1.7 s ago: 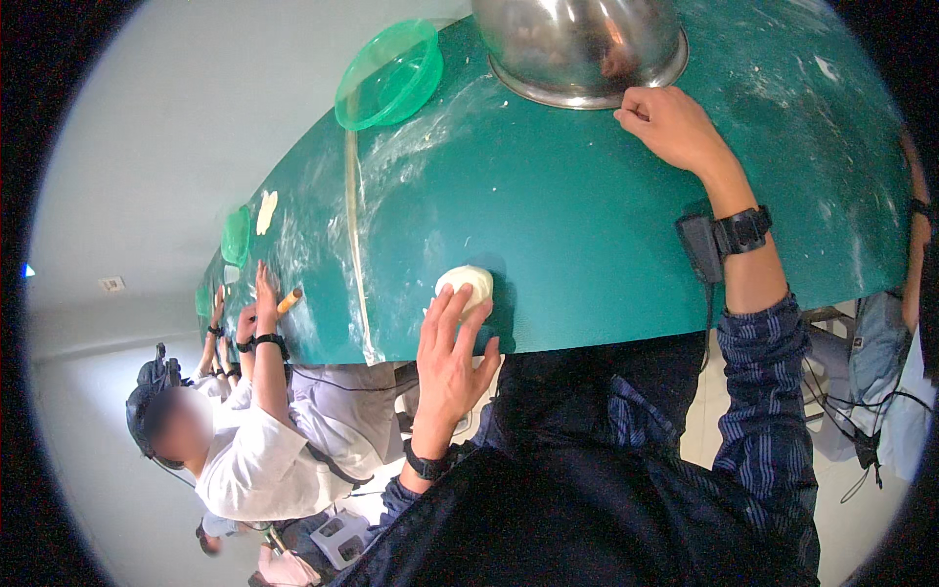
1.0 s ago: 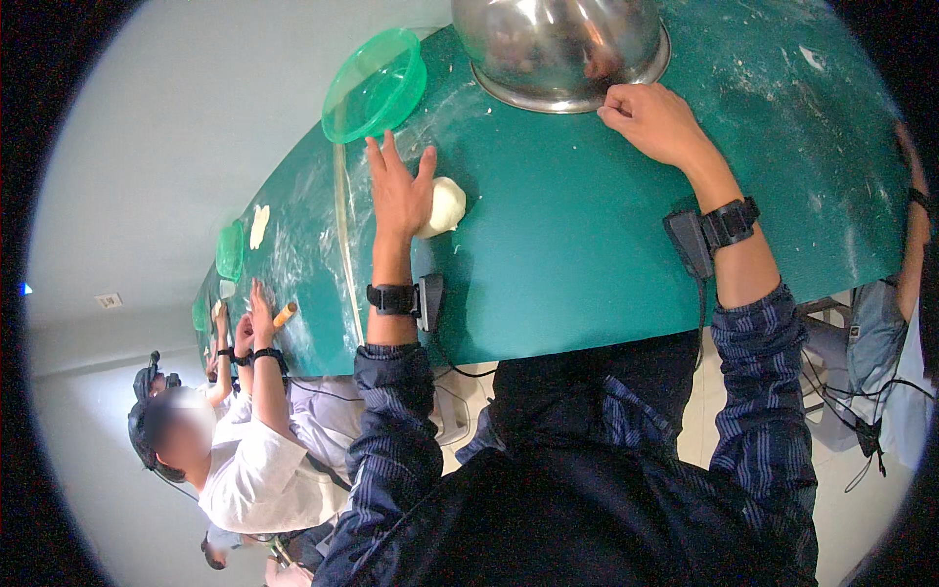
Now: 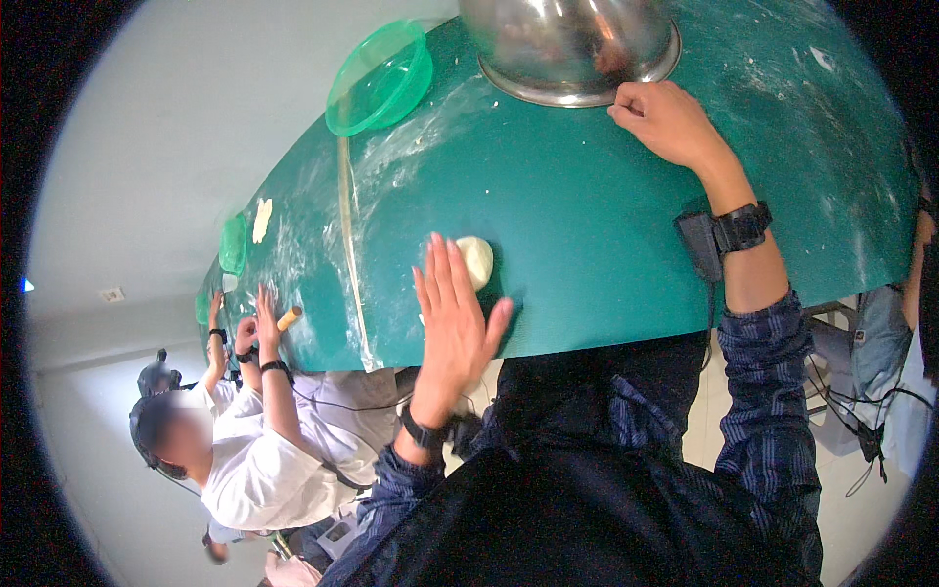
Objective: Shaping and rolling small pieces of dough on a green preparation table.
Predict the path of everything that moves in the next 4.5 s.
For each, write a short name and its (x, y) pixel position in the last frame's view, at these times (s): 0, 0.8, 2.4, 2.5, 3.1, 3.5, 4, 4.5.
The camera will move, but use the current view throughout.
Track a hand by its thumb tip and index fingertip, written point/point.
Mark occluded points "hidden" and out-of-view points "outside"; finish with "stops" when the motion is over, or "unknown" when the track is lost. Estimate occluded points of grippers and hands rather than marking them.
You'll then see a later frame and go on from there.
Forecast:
pale dough lump: (469, 264) (457, 236) (491, 290) stops
left hand: (504, 299)/(454, 243) (444, 239)/(433, 212) (462, 279)/(461, 235) (462, 276)/(462, 232) (454, 296)/(455, 252) (456, 303)/(467, 262) (452, 296)/(453, 256) (450, 291)/(449, 258)

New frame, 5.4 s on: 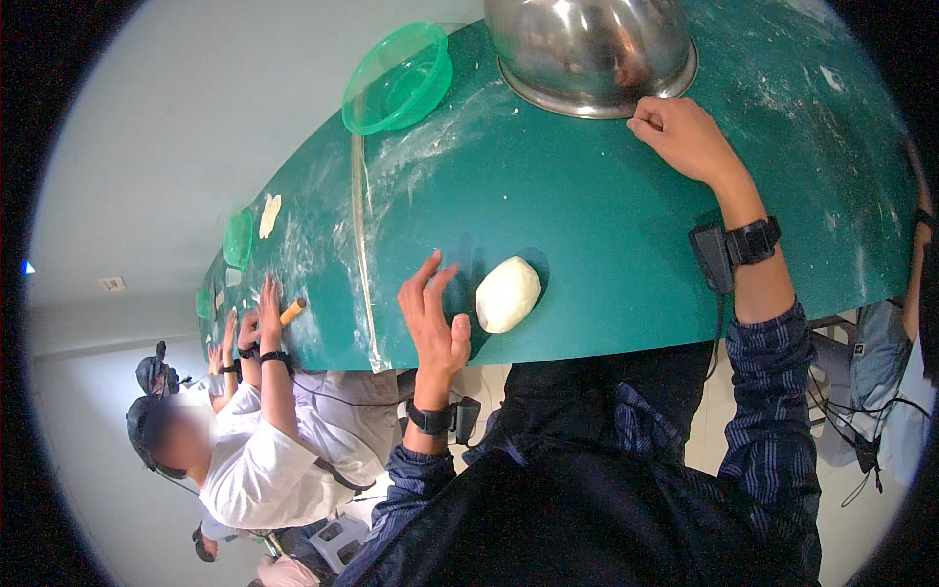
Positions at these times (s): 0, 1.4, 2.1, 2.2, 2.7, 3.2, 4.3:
left hand: (461, 309)/(453, 268) (396, 290)/(401, 289) (451, 361)/(439, 334) (459, 358)/(436, 328) (455, 335)/(426, 305) (448, 346)/(434, 325) (426, 365)/(421, 364)

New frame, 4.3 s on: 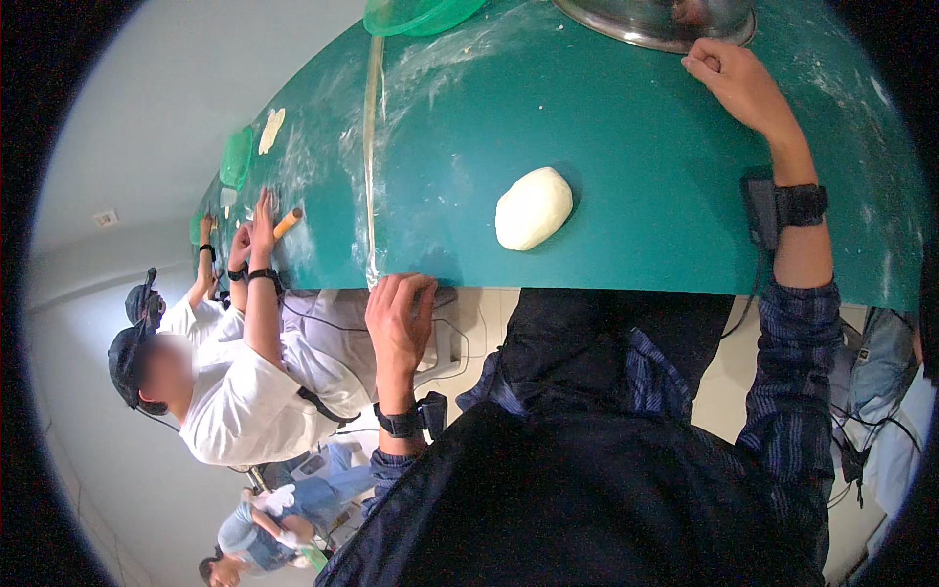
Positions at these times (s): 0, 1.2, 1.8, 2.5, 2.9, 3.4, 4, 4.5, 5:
pale dough lump: (533, 208) (533, 208) (533, 208) (533, 208) (543, 204) (562, 193) (584, 162) (603, 144) (616, 144)
left hand: (432, 284)/(427, 282) (480, 236)/(453, 193) (462, 101)/(456, 88) (484, 187)/(480, 185) (537, 228)/(532, 175) (583, 226)/(586, 152) (654, 224)/(666, 139) (695, 184)/(706, 108) (563, 129)/(590, 99)

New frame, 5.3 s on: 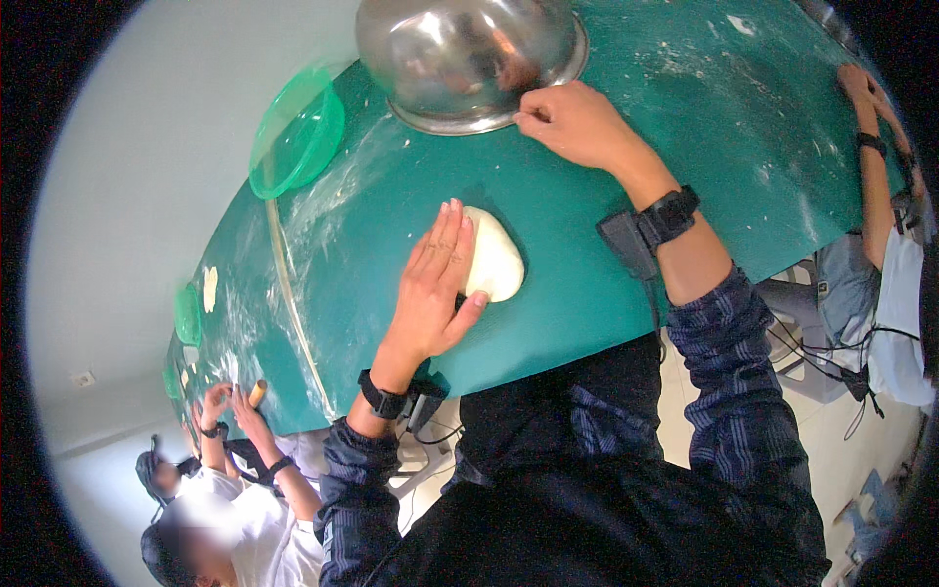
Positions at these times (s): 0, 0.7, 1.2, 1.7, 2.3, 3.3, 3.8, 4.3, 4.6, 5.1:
pale dough lump: (484, 255) (514, 244) (503, 249) (488, 239) (483, 231) (487, 229) (489, 230) (481, 227) (485, 226) (490, 228)
left hand: (480, 287)/(473, 218) (543, 275)/(537, 183) (520, 269)/(517, 196) (515, 284)/(498, 190) (491, 266)/(495, 190) (492, 251)/(495, 186) stops
right hand: (519, 122)/(532, 123) (521, 125)/(533, 129) (524, 125)/(537, 124) (528, 224)/(530, 216) (523, 274)/(502, 242) (524, 257)/(517, 246) (527, 255)/(523, 245) (527, 228)/(526, 212) (526, 246)/(517, 232) (529, 254)/(520, 241)

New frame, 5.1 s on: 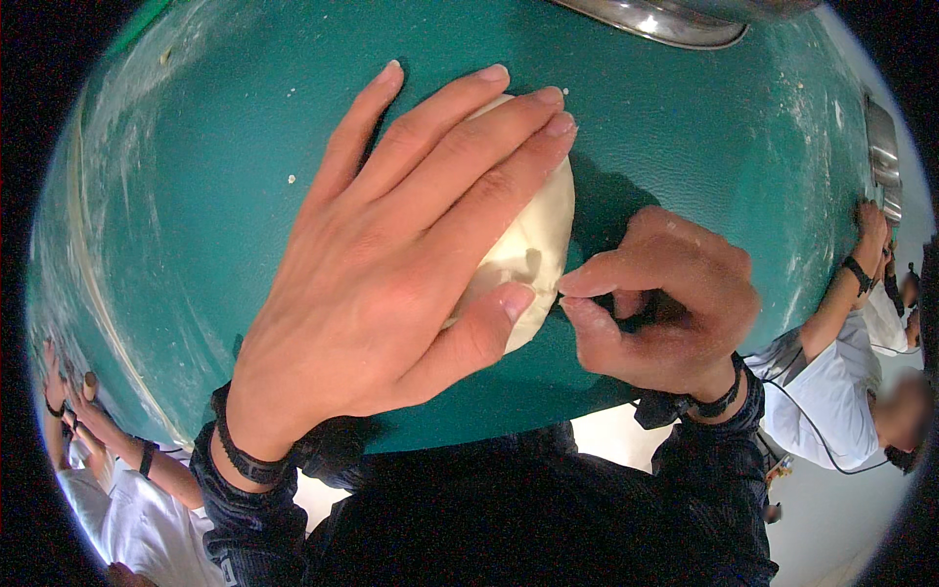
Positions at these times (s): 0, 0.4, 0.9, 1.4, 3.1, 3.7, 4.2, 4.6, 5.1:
left hand: (508, 286)/(545, 133) (515, 293)/(542, 136) (503, 284)/(531, 137) (507, 290)/(538, 137) (490, 315)/(545, 147) unknown
right hand: (559, 295)/(572, 286) (613, 268)/(614, 257) (719, 216)/(671, 208) (839, 192)/(816, 197) (806, 164)/(801, 137) (796, 152)/(776, 114) (817, 179)/(800, 123) (812, 149)/(803, 138) (815, 137)/(782, 147)

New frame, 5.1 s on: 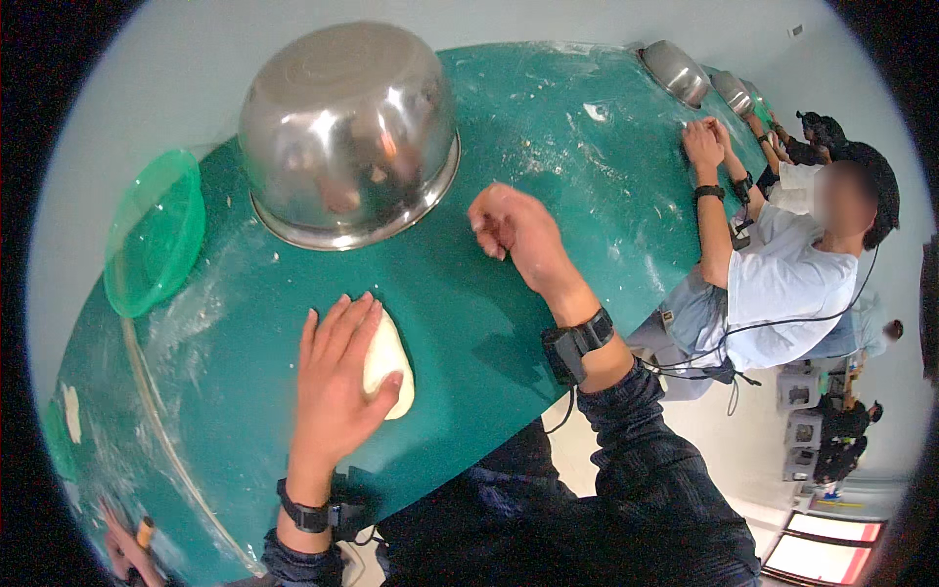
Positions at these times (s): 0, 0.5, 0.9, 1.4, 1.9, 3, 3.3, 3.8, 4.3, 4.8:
right hand: (499, 189)/(487, 216) (473, 222)/(478, 219) (469, 221)/(474, 213) (524, 173)/(522, 175) (587, 162)/(555, 139) (494, 203)/(491, 223) (486, 205)/(486, 225) (527, 274)/(533, 236) (503, 356)/(551, 289) (514, 356)/(559, 296)

